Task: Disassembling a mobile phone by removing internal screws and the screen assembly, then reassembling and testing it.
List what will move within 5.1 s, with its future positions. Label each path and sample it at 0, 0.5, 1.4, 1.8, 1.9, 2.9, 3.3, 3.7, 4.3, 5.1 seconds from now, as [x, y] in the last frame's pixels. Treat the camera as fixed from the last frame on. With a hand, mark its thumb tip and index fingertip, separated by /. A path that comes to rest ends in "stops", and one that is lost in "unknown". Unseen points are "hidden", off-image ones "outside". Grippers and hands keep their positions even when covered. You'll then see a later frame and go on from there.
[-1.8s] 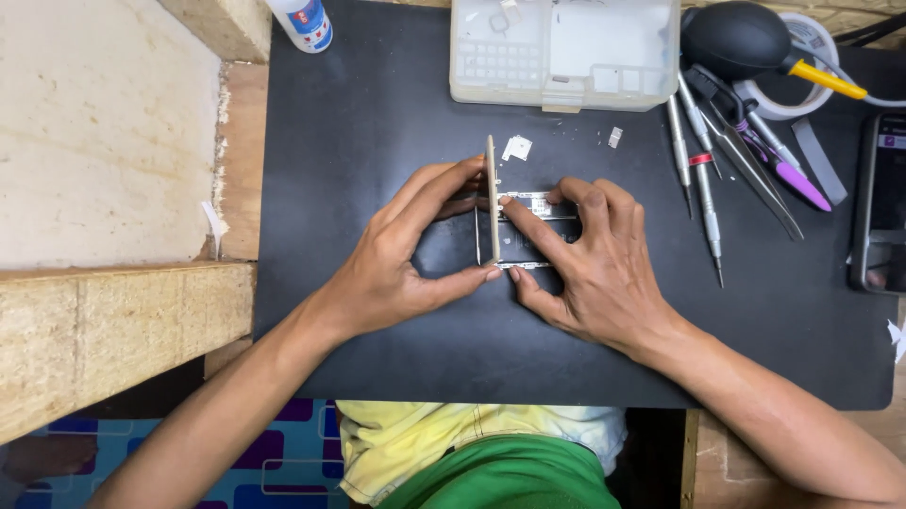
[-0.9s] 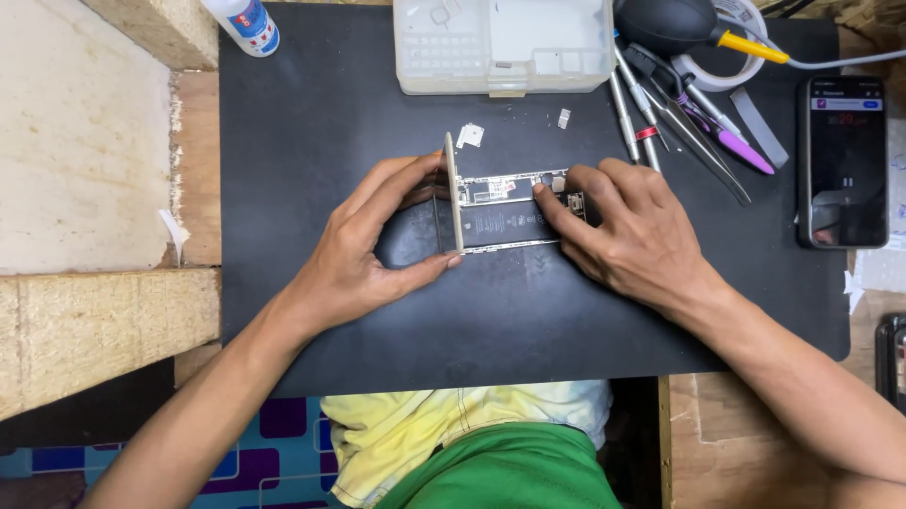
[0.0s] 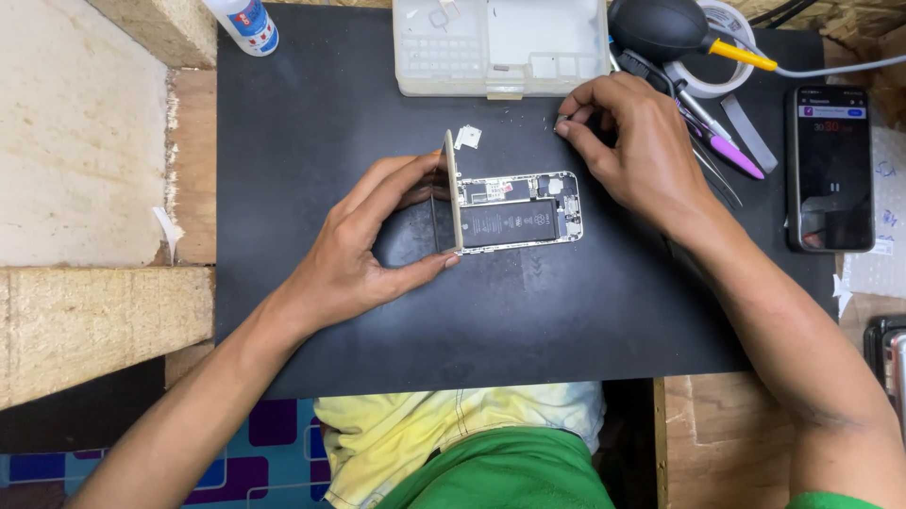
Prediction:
red-capped precision screwdriver: [641, 165] [641, 165] [641, 165] [641, 165] [641, 165] [632, 66] [641, 66] [644, 66] [638, 67] [614, 130]
small rectangular metal bracket: [561, 122] [541, 192] [534, 187] stops
right hand: [563, 127]/[565, 121] [544, 190]/[554, 193] [542, 198]/[538, 186] [687, 140]/[682, 133] [674, 151]/[674, 148] [598, 89]/[686, 20] [609, 82]/[709, 17] [615, 81]/[715, 19] [603, 86]/[699, 21] [574, 165]/[651, 110]

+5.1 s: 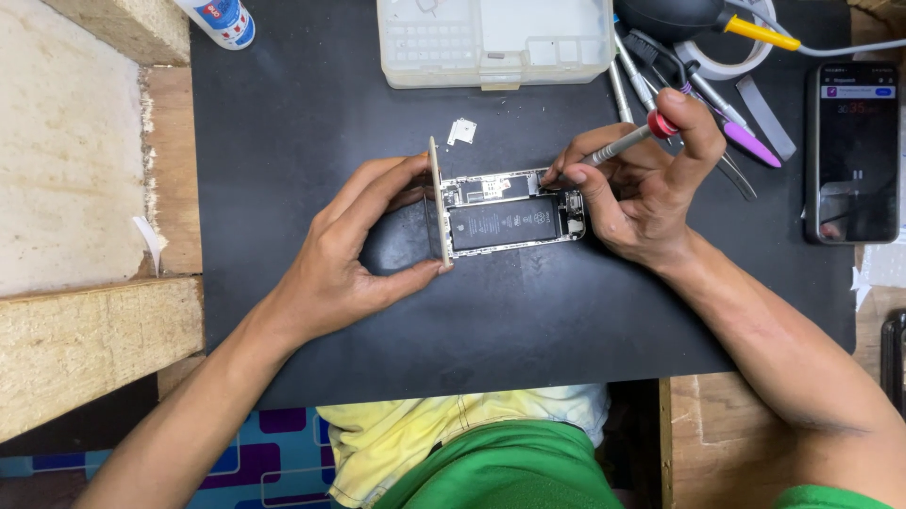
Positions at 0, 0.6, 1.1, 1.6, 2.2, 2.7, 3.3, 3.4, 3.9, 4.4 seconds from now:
red-capped precision screwdriver: [612, 148] [593, 153] [584, 156] [578, 174] [631, 76] [639, 70] [646, 62] [647, 61] [644, 64] [619, 116]
right hand: [574, 165]/[657, 109] [557, 182]/[636, 107] [559, 172]/[609, 119] [539, 185]/[600, 148] [596, 74]/[679, 39] [610, 67]/[703, 19] [617, 56]/[707, 2] [618, 55]/[710, 2] [610, 60]/[710, 2] [578, 126]/[667, 60]

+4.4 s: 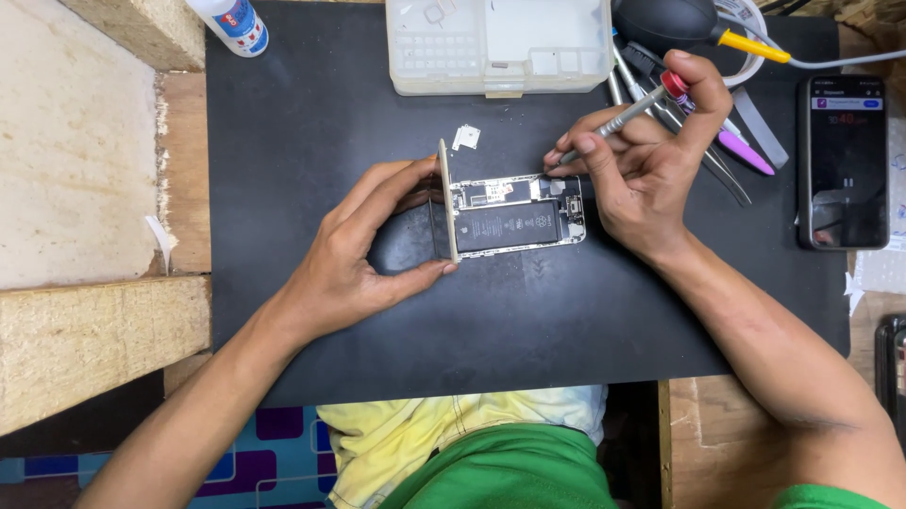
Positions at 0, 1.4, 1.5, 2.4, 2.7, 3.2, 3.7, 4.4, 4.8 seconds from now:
red-capped precision screwdriver: [619, 122] [579, 151] [570, 155] [562, 161] [565, 166] [563, 157] [692, 46] [645, 152] [645, 152]
right hand: [579, 132]/[663, 69] [556, 170]/[616, 116] [547, 167]/[596, 122] [553, 171]/[579, 126] [534, 173]/[584, 137] [548, 162]/[585, 119] [662, 60]/outside [551, 159]/[553, 138] [473, 143]/[473, 129]

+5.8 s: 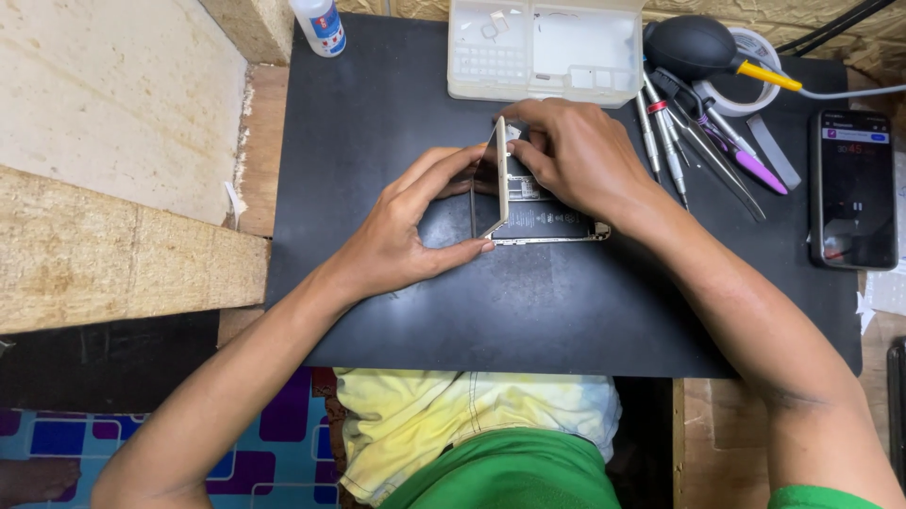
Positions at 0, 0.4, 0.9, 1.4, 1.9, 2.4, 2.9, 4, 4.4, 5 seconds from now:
red-capped precision screwdriver: [670, 153] [670, 153] [670, 153] [670, 153] [670, 153] [670, 153] [670, 153] [670, 153] [671, 129] [645, 77]
square metal connector cover plate: [512, 134] [544, 132] [508, 180] [504, 175] [505, 183] hidden hidden hidden hidden hidden
left hand: [492, 246]/[487, 150] [492, 246]/[487, 153] [493, 251]/[495, 159] stops
right hand: [514, 144]/[501, 118] [531, 140]/[540, 137] [509, 192]/[507, 176] [494, 188]/[498, 177] [512, 209]/[508, 205] [516, 216]/[511, 210] [513, 216]/[511, 216] [659, 129]/[670, 139] [681, 162]/[689, 166] [617, 96]/[715, 34]

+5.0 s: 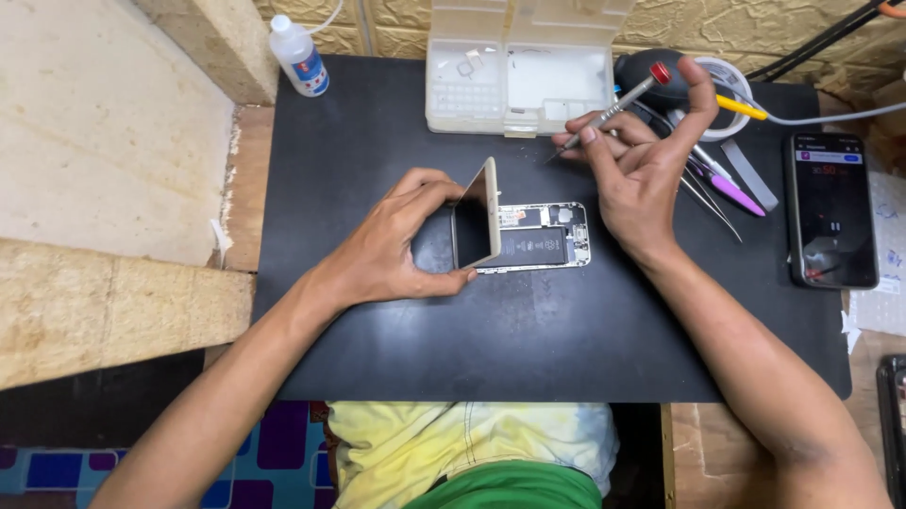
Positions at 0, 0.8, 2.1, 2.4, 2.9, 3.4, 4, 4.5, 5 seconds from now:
red-capped precision screwdriver: [609, 112] [601, 114] [586, 137] [599, 128] [606, 124] [610, 123] [607, 122] [556, 170] [533, 184]
right hand: [587, 127]/[674, 69] [578, 126]/[643, 73] [562, 150]/[622, 107] [570, 138]/[648, 88] [574, 134]/[663, 81] [578, 132]/[660, 78] [573, 131]/[653, 79] [527, 178]/[602, 128] [513, 205]/[563, 154]

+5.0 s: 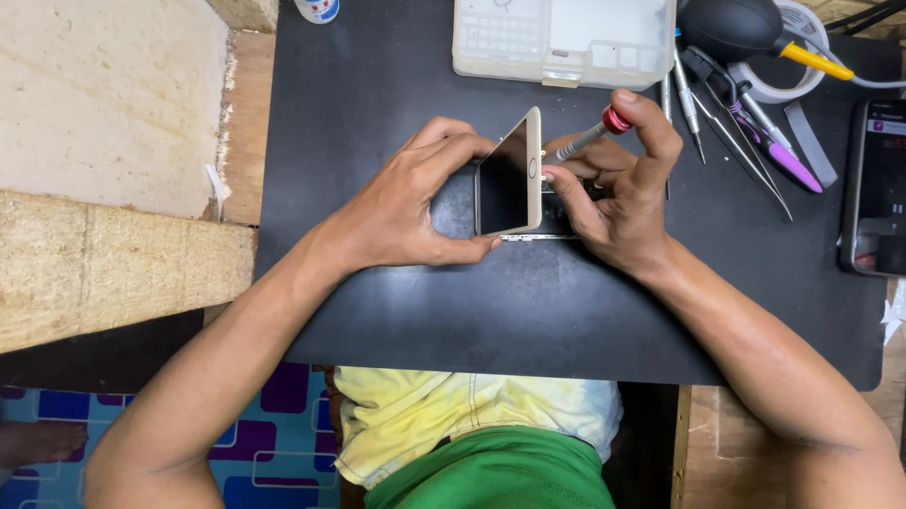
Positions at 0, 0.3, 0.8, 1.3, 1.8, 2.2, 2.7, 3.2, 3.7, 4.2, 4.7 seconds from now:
red-capped precision screwdriver: [580, 143] [574, 146] [559, 149] [552, 143] [552, 145] [691, 57] [664, 59] [671, 57] [635, 71] [664, 56] [661, 60]
right hand: [549, 166]/[621, 107] [545, 172]/[613, 111] [540, 169]/[576, 116] [534, 169]/[572, 111] [530, 161]/[562, 121] [662, 56]/[784, 7] [631, 63]/[726, 9] [633, 64]/outside [596, 102]/[682, 17] [614, 82]/outside [612, 84]/[729, 7]

